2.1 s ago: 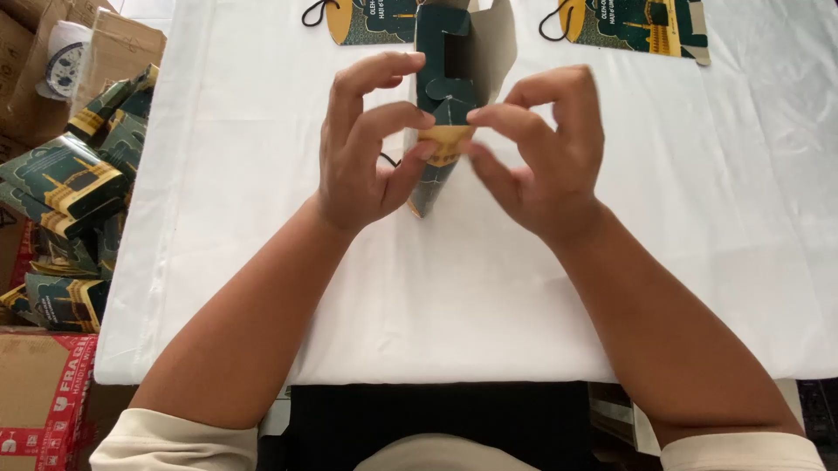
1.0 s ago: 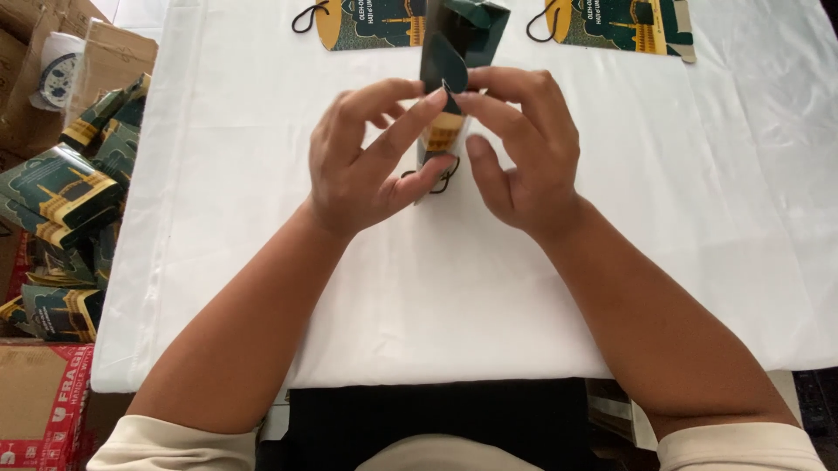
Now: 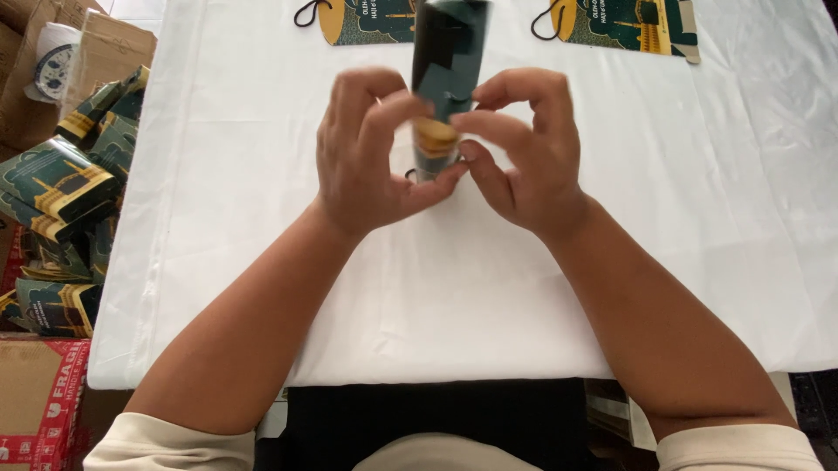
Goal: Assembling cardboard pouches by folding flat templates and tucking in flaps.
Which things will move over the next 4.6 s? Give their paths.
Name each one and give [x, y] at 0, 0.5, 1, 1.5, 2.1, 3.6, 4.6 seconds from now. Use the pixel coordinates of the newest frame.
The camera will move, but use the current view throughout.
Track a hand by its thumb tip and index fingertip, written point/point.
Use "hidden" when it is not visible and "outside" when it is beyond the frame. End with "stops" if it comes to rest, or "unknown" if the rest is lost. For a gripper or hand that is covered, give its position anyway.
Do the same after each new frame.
green and gold cardboard pouch: [446, 85] [461, 84] [463, 106] [464, 111] [465, 111] [440, 116] [426, 88]
left hand: [463, 151]/[419, 103] [410, 121]/[404, 101] [424, 130]/[399, 124] [450, 142]/[405, 133] [450, 142]/[405, 135] [455, 133]/[447, 98] [429, 126]/[397, 65]
right hand: [469, 138]/[460, 118] [507, 80]/[491, 62] [448, 126]/[465, 117] [462, 113]/[462, 107] [460, 127]/[472, 130] [466, 104]/[468, 92] [462, 108]/[470, 74]

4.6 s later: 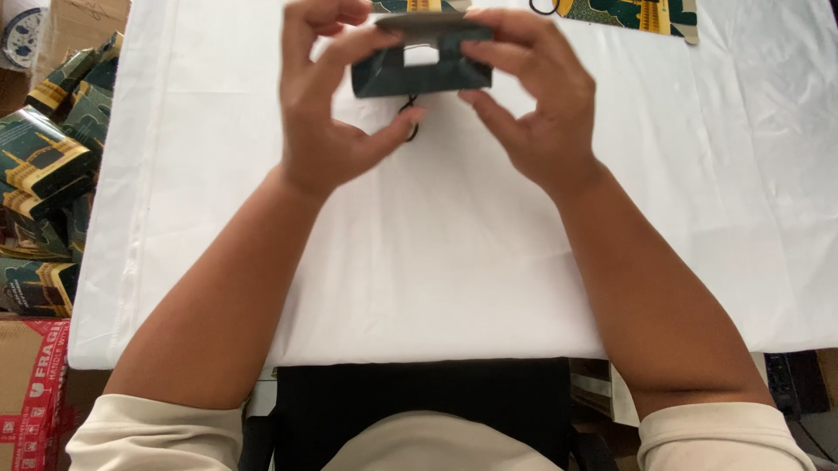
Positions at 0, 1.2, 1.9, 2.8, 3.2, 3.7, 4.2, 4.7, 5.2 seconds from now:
green and gold cardboard pouch: [422, 59] [450, 87] [456, 91] [436, 56] [440, 79] [440, 76] [380, 18] [429, 70] [456, 76]
left hand: [424, 100]/[392, 33] [448, 147]/[429, 95] [449, 147]/[419, 100] [453, 105]/[393, 30] [428, 136]/[395, 58] [434, 136]/[402, 67] [390, 52]/[373, 33] [437, 127]/[350, 10] [460, 142]/[415, 26]
right hand: [459, 82]/[468, 46] [472, 95]/[466, 31] [461, 92]/[489, 40] [433, 113]/[481, 19] [455, 121]/[475, 39] [459, 128]/[475, 65] [451, 77]/[450, 103] [457, 103]/[489, 22] [470, 121]/[488, 120]

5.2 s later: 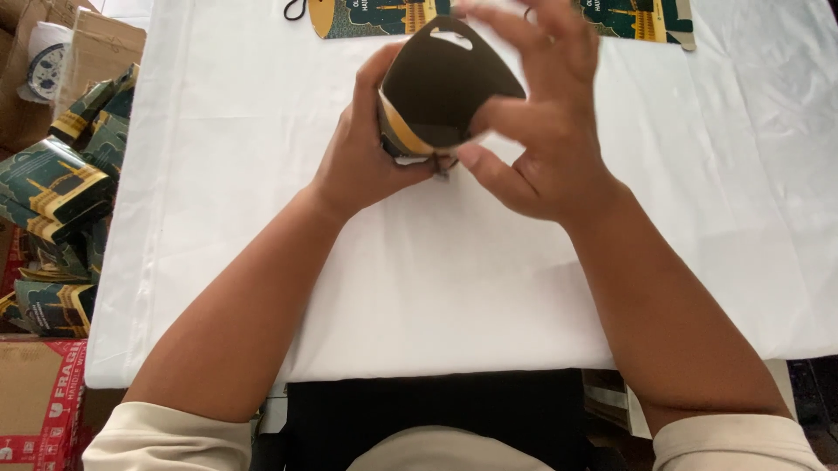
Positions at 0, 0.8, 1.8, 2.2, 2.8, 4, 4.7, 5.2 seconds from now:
green and gold cardboard pouch: [443, 94] [444, 92] [419, 108] [422, 108] [422, 113] [432, 100] hidden hidden
left hand: [452, 156]/[402, 50] [449, 151]/[400, 52] [407, 115]/[411, 81] [408, 110]/[389, 85] [396, 103]/[385, 69] [392, 152]/[382, 98] outside [412, 141]/[393, 99]
right hand: [456, 137]/[476, 135] [646, 96]/[663, 91] [460, 109]/[449, 62] [458, 105]/[457, 71] [463, 100]/[470, 72] [479, 121]/[517, 70] [425, 158]/[430, 99] [472, 98]/[479, 69]

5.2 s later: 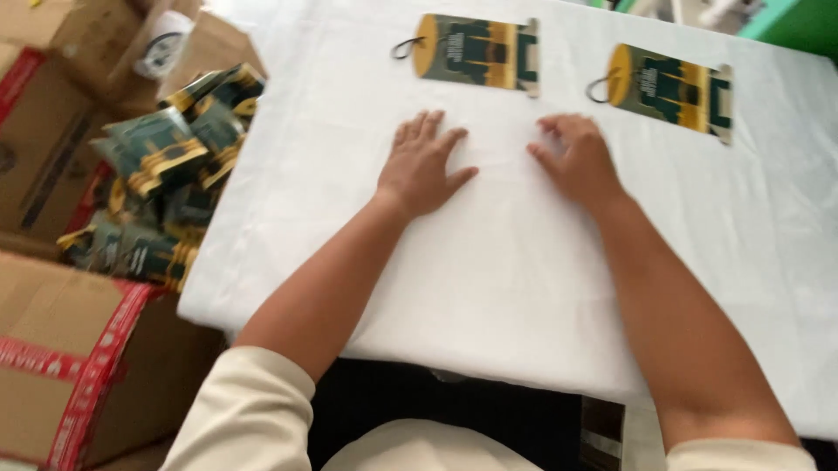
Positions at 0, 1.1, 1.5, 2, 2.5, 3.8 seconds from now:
green and gold cardboard pouch: [668, 89] [561, 92] [499, 114] [520, 135] [538, 144] [527, 121]
left hand: [474, 171]/[465, 134] [374, 90]/[431, 89] [449, 128]/[423, 65] [465, 151]/[455, 137] [519, 173]/[449, 120] [494, 163]/[478, 126]
right hand: [531, 145]/[541, 123] [594, 106]/[578, 94] [500, 200]/[497, 126] [538, 147]/[562, 165] [519, 176]/[543, 189] [529, 146]/[518, 133]

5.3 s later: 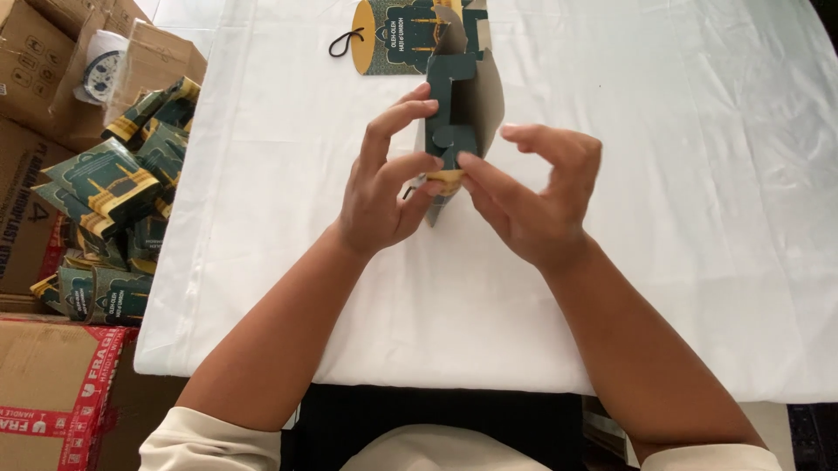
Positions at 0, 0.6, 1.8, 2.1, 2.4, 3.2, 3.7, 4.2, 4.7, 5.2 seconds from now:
green and gold cardboard pouch: [458, 118] [452, 114] [451, 120] [453, 120] [447, 118] [473, 149] [473, 155] [475, 153] [460, 146] [448, 150]
left hand: [431, 183]/[435, 165] [434, 187]/[433, 160] [456, 199]/[459, 160] [455, 186]/[440, 165] [453, 173]/[425, 154] [437, 171]/[425, 163] [463, 190]/[428, 173] [454, 180]/[423, 169] [433, 168]/[458, 141] [458, 169]/[455, 156]
right hand: [470, 168]/[461, 157] [457, 180]/[452, 159] [460, 188]/[467, 179] [463, 177]/[463, 168] [465, 189]/[443, 172] [463, 163]/[468, 159] [466, 158]/[482, 168] [471, 169]/[469, 130] [490, 151]/[489, 131] [475, 156]/[472, 137]

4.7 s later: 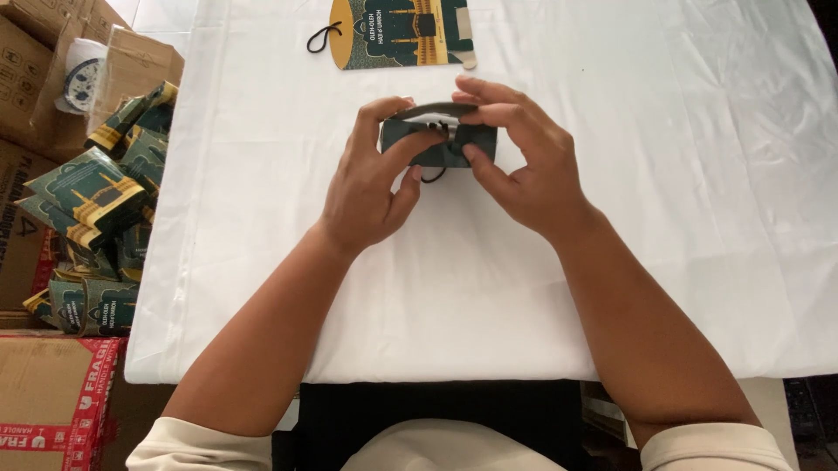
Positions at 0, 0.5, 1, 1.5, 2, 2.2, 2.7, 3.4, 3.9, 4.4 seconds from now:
green and gold cardboard pouch: [439, 137] [426, 143] [398, 131] [420, 117] [415, 115] [427, 133] [448, 148] [454, 148] [418, 113] [434, 77]
left hand: [413, 161]/[436, 133] [437, 162]/[434, 148] [410, 151]/[406, 144] [392, 144]/[369, 112] [396, 165]/[369, 106] [449, 190]/[411, 122] [448, 200]/[420, 154] [449, 211]/[434, 159] [392, 159]/[342, 74] [336, 121]/[415, 105]
right hand: [468, 141]/[465, 121] [454, 147]/[448, 128] [444, 159]/[446, 138] [467, 138]/[477, 118] [417, 187]/[438, 126] [448, 167]/[447, 134] [465, 144]/[475, 125] [468, 148]/[480, 114] [423, 194]/[477, 85] [481, 141]/[587, 33]

